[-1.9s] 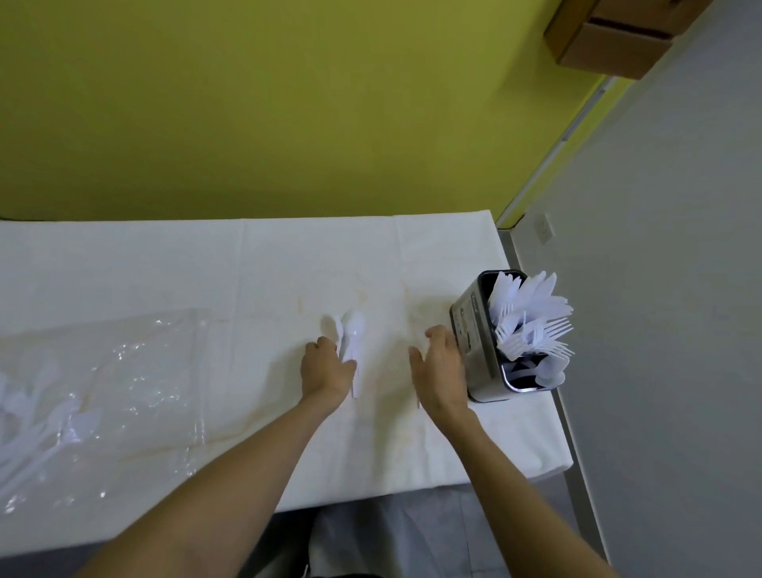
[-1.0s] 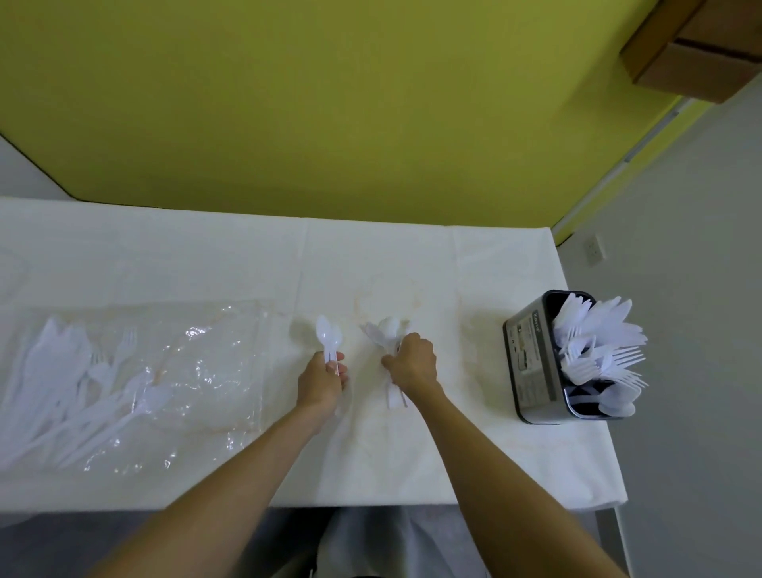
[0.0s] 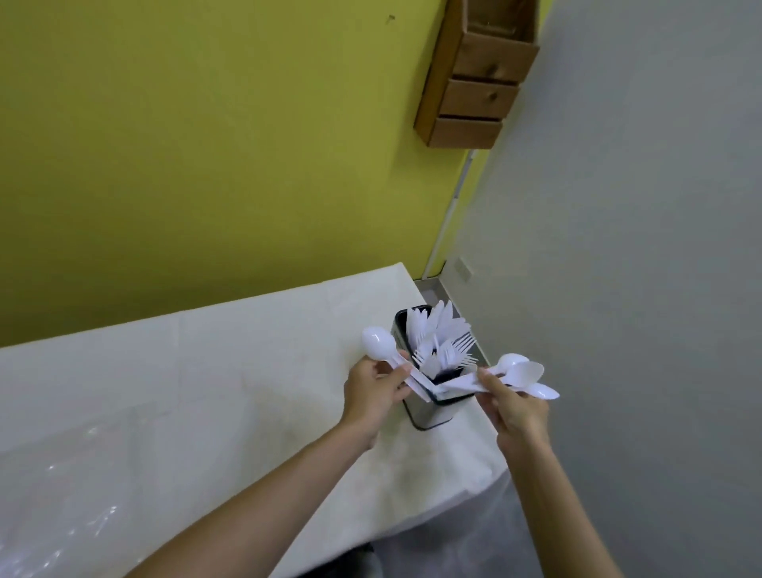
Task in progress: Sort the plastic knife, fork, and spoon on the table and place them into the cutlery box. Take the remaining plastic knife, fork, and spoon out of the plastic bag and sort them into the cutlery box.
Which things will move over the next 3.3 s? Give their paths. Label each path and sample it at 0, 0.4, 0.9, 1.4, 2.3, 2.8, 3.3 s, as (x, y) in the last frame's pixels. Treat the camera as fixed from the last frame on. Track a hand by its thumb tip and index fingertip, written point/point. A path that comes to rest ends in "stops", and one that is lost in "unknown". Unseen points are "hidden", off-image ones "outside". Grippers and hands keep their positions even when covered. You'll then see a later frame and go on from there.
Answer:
bunch of white plastic spoons: (395, 361) (434, 367) (445, 387) hidden hidden hidden hidden
bunch of white plastic spoons: (498, 379) (493, 369) (472, 384) hidden hidden hidden hidden
clear plastic bag: (71, 501) (71, 501) (71, 501) (71, 501) (39, 535) (102, 533) (117, 548)
pile of mixed white plastic cutlery: outside outside outside outside (22, 545) (65, 535) (112, 513)
left hand: (406, 367)/(407, 360) (438, 371)/(443, 372) (435, 399)/(441, 372) (305, 396)/(316, 378) (164, 492)/(182, 494) (256, 425)/(264, 427) (222, 407)/(226, 424)
right hand: (477, 372)/(488, 372) (469, 368)/(477, 384) (471, 390)/(490, 355) (415, 384)/(398, 339) (243, 451)/(241, 458) (280, 436)/(286, 451) (310, 409)/(325, 391)

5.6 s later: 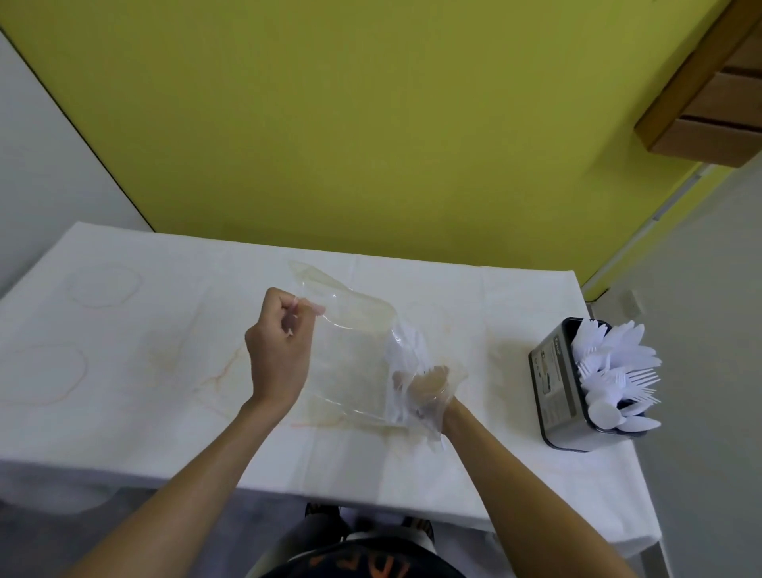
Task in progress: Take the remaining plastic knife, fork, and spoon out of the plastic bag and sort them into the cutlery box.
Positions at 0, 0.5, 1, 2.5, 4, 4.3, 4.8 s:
clear plastic bag: (357, 352) (350, 350) (353, 355) (291, 364) (231, 351) stops
pile of mixed white plastic cutlery: hidden hidden (417, 386) (453, 367) (430, 358) (431, 365) (431, 365)
left hand: (302, 306)/(303, 316) (297, 302)/(293, 315) (277, 307)/(279, 318) (357, 366)/(338, 337) (333, 341)/(334, 320) (381, 374)/(392, 358) (381, 386)/(389, 373)

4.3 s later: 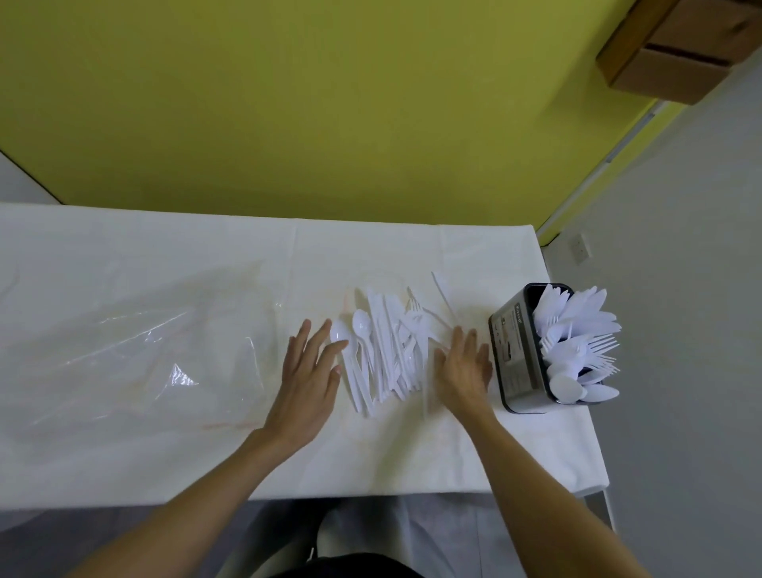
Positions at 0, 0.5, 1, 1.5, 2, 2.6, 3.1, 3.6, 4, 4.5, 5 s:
bunch of white plastic knives: (446, 300) (442, 304) (445, 307) (433, 330) (414, 295) (383, 316) (348, 332) (351, 341) (353, 343) (353, 338) (331, 340)
white plastic spoon: hidden hidden hidden hidden hidden hidden (415, 342) (436, 344) (441, 346) stops
left hand: (333, 364)/(344, 344) (334, 375)/(343, 359) (341, 384)/(352, 367) (347, 382)/(359, 366) (401, 331)/(409, 332) (377, 340)/(388, 343) (347, 355)/(358, 362) (351, 364)/(355, 359) (348, 369)/(356, 365) (362, 366)/(363, 363) (334, 373)/(340, 371)
right hand: (442, 350)/(461, 329) (449, 329)/(464, 327) (442, 308)/(451, 307) (433, 334)/(440, 340) (405, 303)/(414, 309) (408, 320)/(422, 323) (409, 350)/(416, 366) (423, 343)/(431, 360) (436, 342)/(441, 357) (414, 337)/(413, 350) (385, 352)/(408, 363)

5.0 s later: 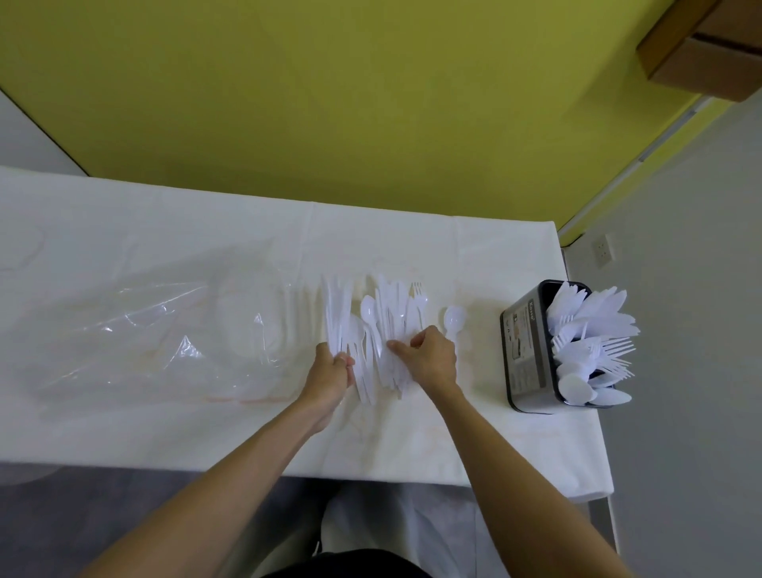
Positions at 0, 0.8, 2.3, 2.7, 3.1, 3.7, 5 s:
bunch of white plastic knives: (337, 324) (339, 329) (470, 249) (541, 254) (564, 275) (573, 299) hidden
small bunch of white plastic knives: (395, 322) (399, 323) (688, 288) (665, 294) (630, 299) (618, 305) hidden
left hand: (338, 357)/(345, 356) (339, 356)/(348, 359) (485, 284)/(495, 283) (559, 287)/(566, 276) (578, 301)/(568, 312) (561, 322)/(566, 316) (385, 336)/(390, 325)
right hand: (391, 341)/(414, 353) (391, 334)/(414, 342) (641, 296)/(655, 290) (623, 303)/(633, 299) (604, 313)/(616, 313) (609, 320)/(615, 318) (444, 342)/(464, 338)

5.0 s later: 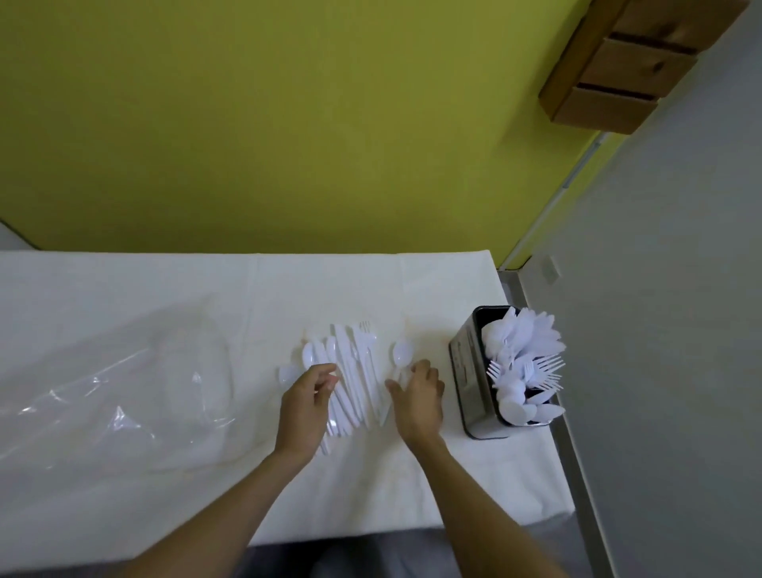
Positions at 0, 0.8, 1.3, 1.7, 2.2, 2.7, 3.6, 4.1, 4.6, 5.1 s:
bunch of white plastic knives: hidden (346, 370) (346, 370) (346, 357) (286, 360) (284, 362) (328, 356) (306, 370) (306, 367) (319, 364)
white plastic spoon: (399, 372) (426, 369) (424, 384) stops
white plastic forks: (370, 369) (370, 369) (391, 373) (393, 376) (411, 381) stops
left hand: (330, 380)/(335, 368) (316, 394)/(322, 382) (315, 402)/(322, 390) (328, 402)/(342, 396) (287, 398)/(301, 395) (290, 399)/(294, 381) (327, 385)/(332, 389) (305, 398)/(312, 400) (299, 387)/(307, 391) (319, 393)/(319, 391)
right hand: (393, 378)/(412, 371) (409, 389)/(413, 386) (400, 378)/(402, 380) (367, 365)/(373, 370) (342, 370)/(359, 382) (353, 372)/(374, 366) (352, 375)/(352, 378) (351, 379)/(364, 375) (347, 380)/(359, 391) (327, 372)/(336, 375)

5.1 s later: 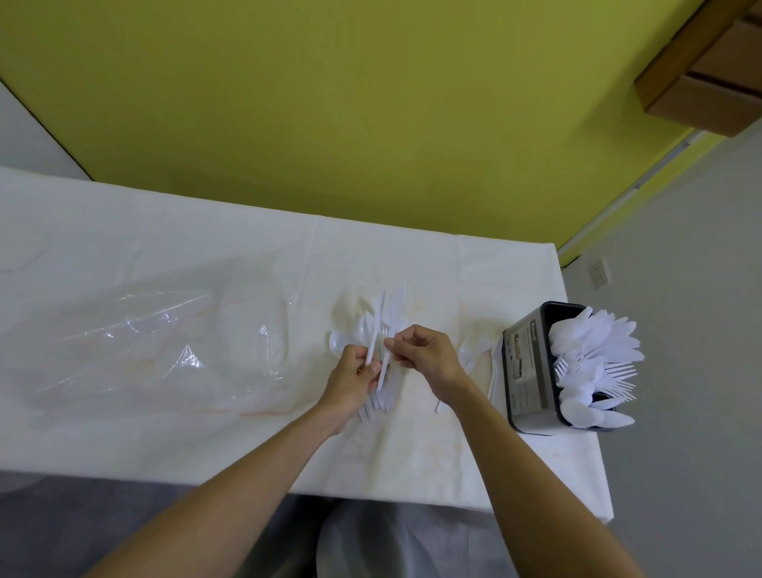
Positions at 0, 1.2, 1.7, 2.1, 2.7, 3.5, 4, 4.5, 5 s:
pile of mixed white plastic cutlery: (374, 369) (374, 369) (374, 369) (374, 369) (374, 369) (374, 369) (374, 369) (335, 360) (398, 369)
bunch of white plastic knives: (376, 334) (337, 328) (332, 341) (324, 339) (341, 342) (312, 343) (313, 340) (301, 337) (373, 342)
white plastic spoon: hidden (393, 346) (427, 349) (427, 349) (427, 349) (427, 349) (427, 349) (427, 349) hidden
pair of white plastic forks: hidden (385, 347) (383, 349) (420, 349) (422, 354) (422, 354) (422, 354) (422, 354) hidden
white plastic spoon: hidden hidden hidden (366, 354) (366, 354) (372, 349) (412, 347) (412, 347) hidden
white plastic fork: hidden hidden hidden hidden hidden hidden (369, 346) (392, 341) hidden
left hand: (373, 362)/(373, 361) (342, 343)/(351, 348) (342, 352)/(348, 357) (332, 349)/(340, 353) (354, 361)/(354, 356) (326, 369)/(328, 363) (322, 366)/(327, 359) (310, 366)/(318, 360) (367, 360)/(377, 357)
right hand: (386, 343)/(394, 348) (395, 357)/(410, 354) (389, 359)/(399, 361) (429, 363)/(440, 362) (397, 357)/(401, 372) (368, 360)/(381, 362) (370, 375)/(369, 350) (349, 404)/(344, 368) (401, 328)/(394, 332)

